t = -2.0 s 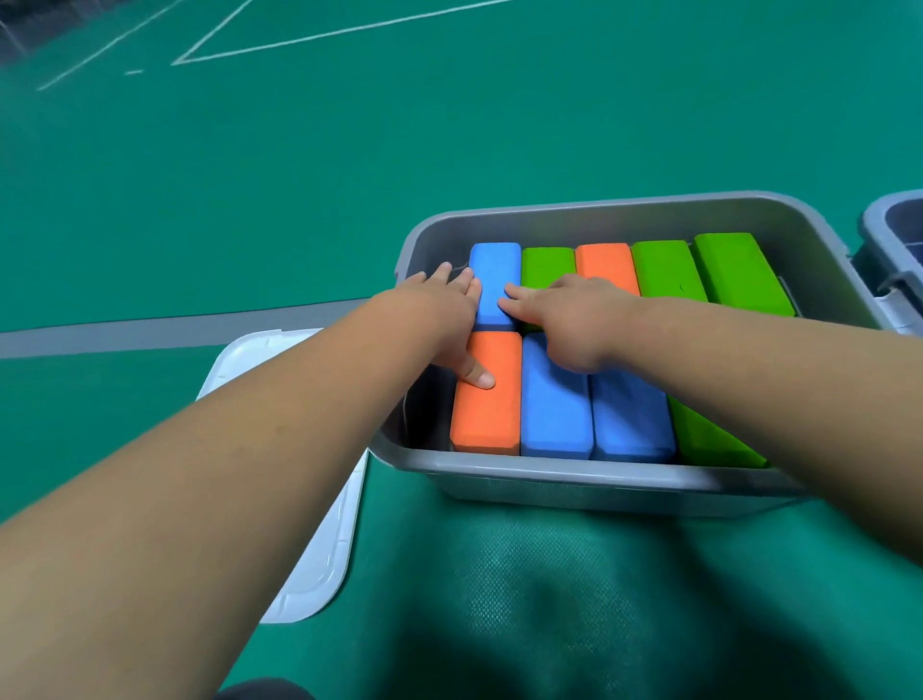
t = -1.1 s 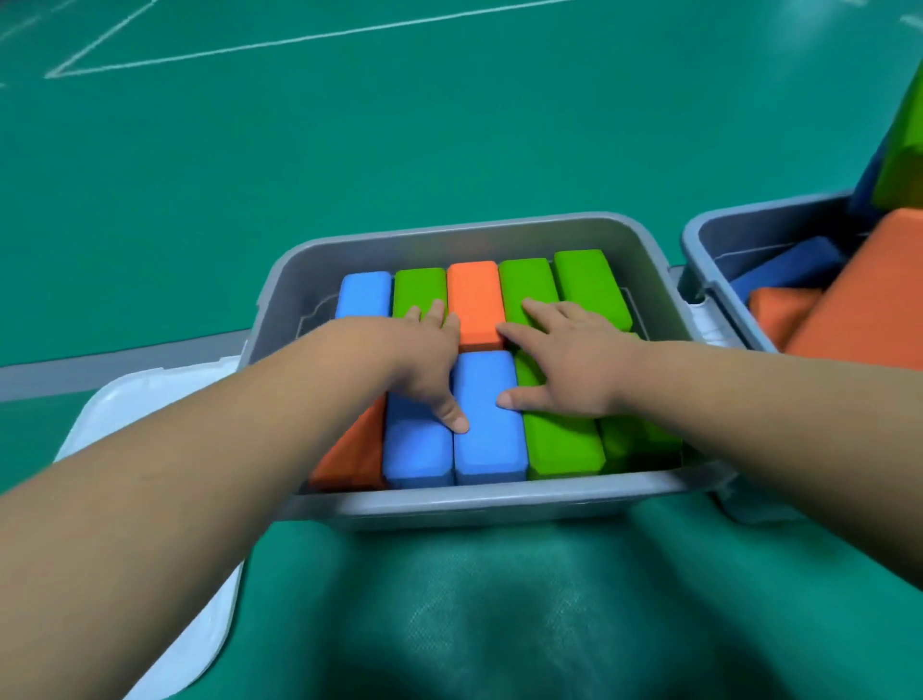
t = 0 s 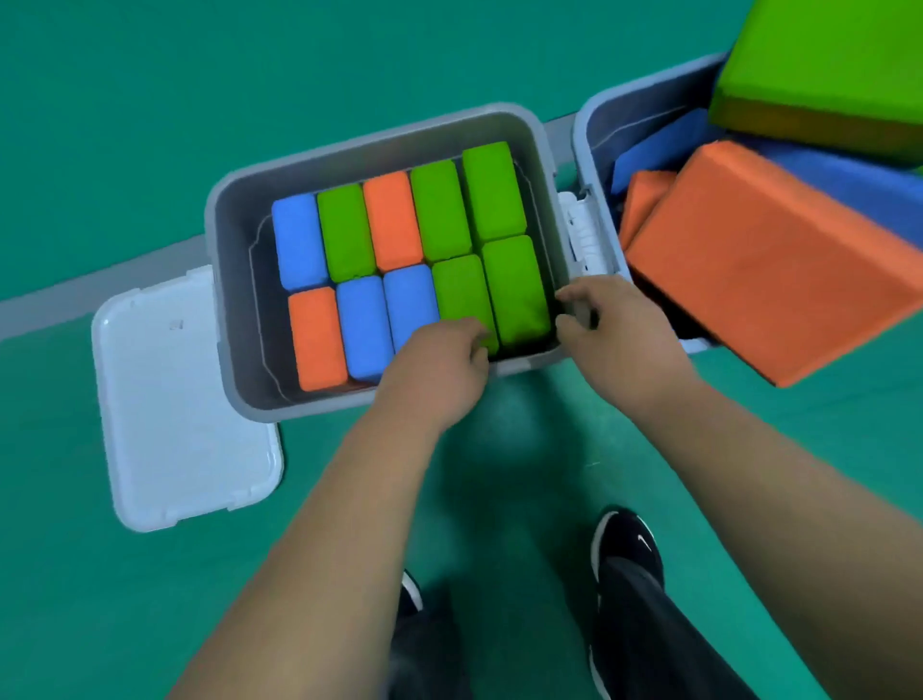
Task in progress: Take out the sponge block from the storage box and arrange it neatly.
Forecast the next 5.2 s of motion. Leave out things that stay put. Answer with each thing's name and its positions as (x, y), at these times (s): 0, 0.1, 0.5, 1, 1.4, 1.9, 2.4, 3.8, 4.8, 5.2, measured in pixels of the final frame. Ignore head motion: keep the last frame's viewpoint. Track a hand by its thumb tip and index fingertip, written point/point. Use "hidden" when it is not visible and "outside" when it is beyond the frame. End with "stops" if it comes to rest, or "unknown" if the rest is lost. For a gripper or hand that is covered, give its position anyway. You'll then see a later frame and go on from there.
orange sponge block: (772, 260) (772, 260) (772, 260) (772, 260) (791, 257) (815, 245) (791, 252) (567, 236) (629, 243) (638, 194)
green sponge block: (829, 72) (829, 72) (829, 72) (829, 72) (829, 72) (829, 72) (899, 34) (634, 138) (547, 170) (532, 197)
left hand: (478, 348)/(485, 328) (530, 320)/(538, 307) (775, 253)/(774, 237) (835, 238)/(778, 212) (886, 212)/(785, 193) (916, 200)/(780, 241) (857, 255)/(815, 327) (657, 321)/(618, 288) (640, 265)/(577, 253) (716, 287)/(703, 274)
right hand: (566, 322)/(559, 300) (618, 300)/(607, 285) outside/(880, 148) outside outside/(922, 165) outside outside (700, 203)/(686, 229) (650, 143)/(638, 167) (760, 188)/(746, 222)

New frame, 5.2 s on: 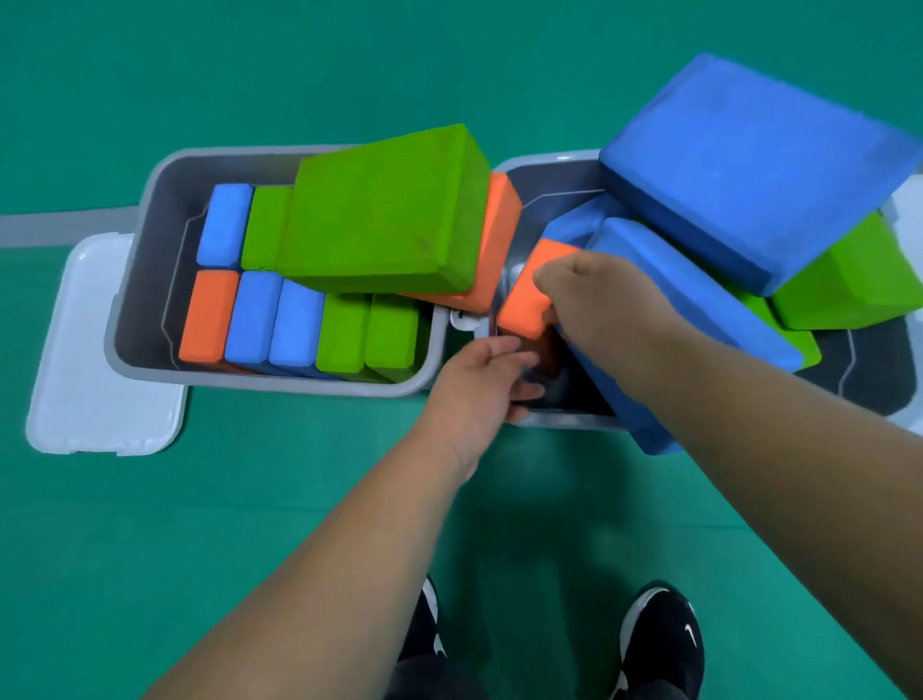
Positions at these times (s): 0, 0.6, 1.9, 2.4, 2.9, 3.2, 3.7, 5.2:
orange sponge block: (487, 248) (487, 248) (487, 248) (487, 248) (487, 248) (487, 248) (487, 248) (437, 239)
green sponge block: (385, 212) (385, 212) (385, 212) (385, 212) (385, 212) (385, 212) (382, 273) (425, 214)
blue sponge block: (757, 166) (757, 166) (730, 173) (735, 60) (415, 114) (357, 175) (350, 187) (402, 123)
left hand: (521, 360)/(522, 346) (580, 278)/(594, 253) (689, 179)/(623, 169) (638, 83)/(592, 46) (247, 117)/(238, 158) (247, 189)/(264, 197) (261, 194)/(285, 189) (311, 153)/(335, 170)
right hand: (548, 274)/(542, 304) (660, 222)/(638, 234) (815, 211)/(882, 187) (864, 132)/(920, 95) (517, 154)/(549, 84) (430, 226)/(443, 159) (449, 209)/(463, 140) (541, 126)/(510, 164)

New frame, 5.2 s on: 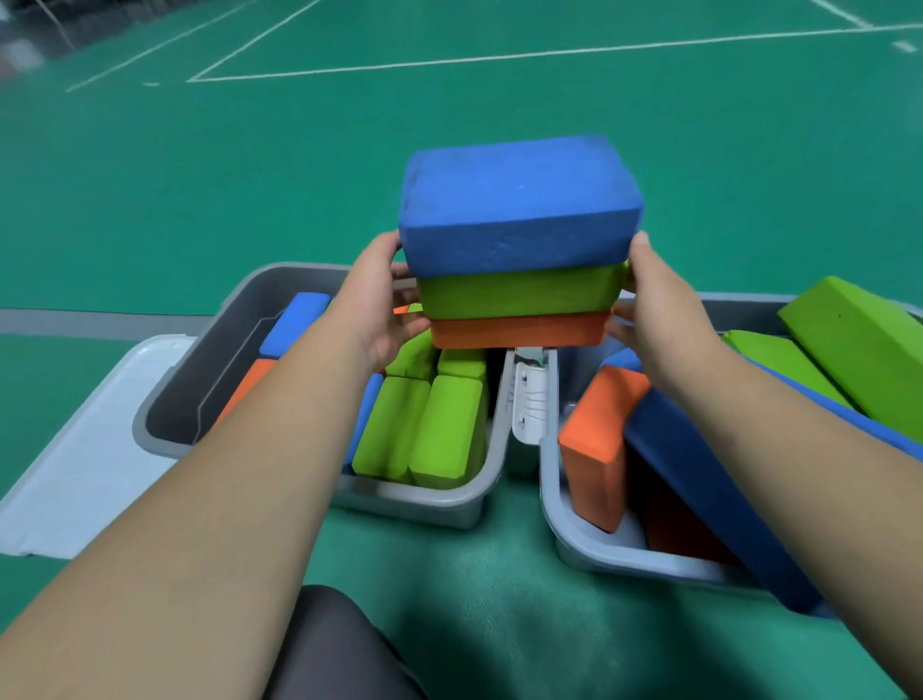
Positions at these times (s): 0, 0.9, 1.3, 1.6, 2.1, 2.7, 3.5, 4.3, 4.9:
green sponge block: (522, 290) (552, 291) stops
blue sponge block: (519, 205) (546, 230) stops
blue sponge block: (728, 483) (728, 483) (754, 472) (751, 471) (760, 355) (800, 146) (543, 112) (510, 152) (523, 154)
left hand: (418, 238)/(432, 259) (612, 384)/(605, 397) (790, 409)/(677, 354) (763, 405)/(716, 406) (754, 355)/(710, 396) (834, 170)/(766, 150) (439, 47)/(417, 133) (442, 96)/(404, 118) (451, 111)/(420, 99)
right hand: (638, 229)/(597, 269) (712, 298)/(693, 309) (821, 351)/(815, 366) (805, 382)/(835, 425) (871, 300)/(871, 350) outside (681, 151)/(743, 54) (618, 223)/(646, 111) (654, 229)/(684, 115)

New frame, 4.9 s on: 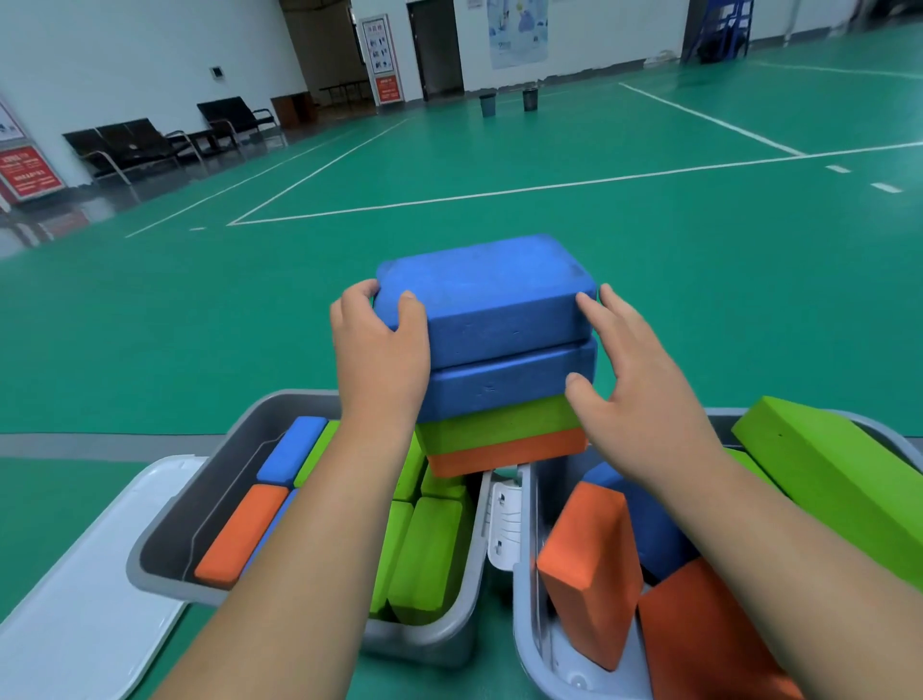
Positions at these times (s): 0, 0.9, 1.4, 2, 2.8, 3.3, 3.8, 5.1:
blue sponge block: (487, 299) (445, 297) stops
chipped green sponge block: (750, 469) (750, 469) (850, 596) (811, 509) (839, 430) (827, 427) (815, 424) (803, 426)
green sponge block: (836, 473) (848, 478) (856, 493) (870, 429) outside outside outside (870, 404)
orange sponge block: (591, 570) (591, 570) (591, 570) (591, 570) (591, 570) (591, 570) (591, 570) (619, 588)
left hand: (405, 298)/(385, 286) (726, 550)/(696, 504) (804, 559)/(761, 554) (770, 492)/(745, 489) (848, 437)/(825, 437) (834, 435)/(814, 453) (838, 444)/(809, 454) (644, 571)/(596, 548)
right hand: (575, 379)/(583, 295) (779, 504)/(820, 466) (834, 550)/(898, 479) (870, 490)/(915, 460) outside outside outside/(911, 389) (650, 553)/(648, 499)

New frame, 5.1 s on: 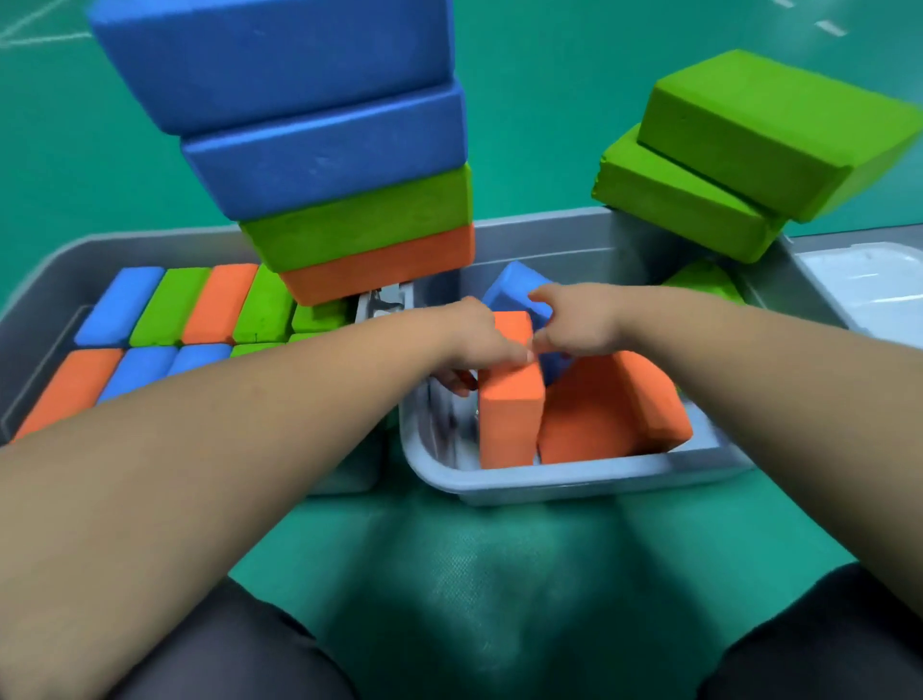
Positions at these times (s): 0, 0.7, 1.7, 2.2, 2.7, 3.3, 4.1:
orange sponge block: (511, 390) (492, 402) (478, 425) (486, 415) (482, 424) (474, 422) (475, 408)
blue sponge block: (522, 299) (522, 299) (523, 345) (507, 347) (535, 325) (523, 305) (503, 280)
left hand: (528, 361)/(484, 351) (430, 333)/(458, 324) (513, 403)/(482, 339) (491, 472)/(497, 331) (478, 459)/(482, 378) (487, 463)/(514, 367) (485, 409)/(470, 268)
right hand: (536, 345)/(536, 299) (479, 368)/(508, 361) (555, 346)/(547, 312) (570, 349)/(561, 321) (553, 312)/(567, 264) (527, 303)/(567, 238) (501, 262)/(523, 265)

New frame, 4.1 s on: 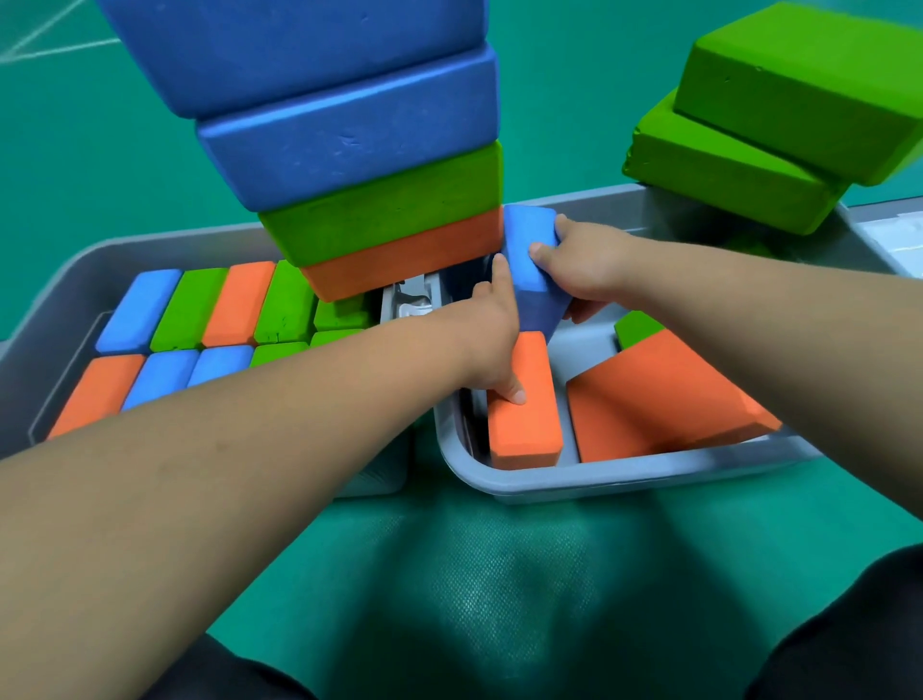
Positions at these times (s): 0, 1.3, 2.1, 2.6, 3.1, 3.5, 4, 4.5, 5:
orange sponge block: (524, 404) (515, 401) (511, 403) (508, 405) (512, 421) (518, 408) (517, 410) (515, 434) (515, 434)
orange sponge block: (666, 400) (666, 400) (666, 400) (666, 400) (673, 396) (637, 394) (592, 399) (618, 424) (624, 420)
blue sponge block: (532, 267) (505, 278) stops
green sponge block: (642, 326) (642, 326) (642, 326) (642, 326) (642, 326) (642, 326) (642, 326) (712, 328) (710, 326)
left hand: (523, 404)/(501, 254) (504, 405)/(500, 279) (502, 406)/(490, 312) (506, 406)/(477, 331) (528, 423)/(549, 328) (533, 418)/(530, 323) (537, 415)/(519, 343) (624, 401)/(613, 343) (640, 446)/(581, 330)
right hand: (533, 246)/(554, 250) (516, 297)/(511, 254) (512, 323)/(503, 276) (575, 320)/(581, 301) (689, 364)/(698, 327) (599, 335)/(611, 303) (584, 360)/(561, 310) (747, 317)/(768, 322) (738, 322)/(754, 292)

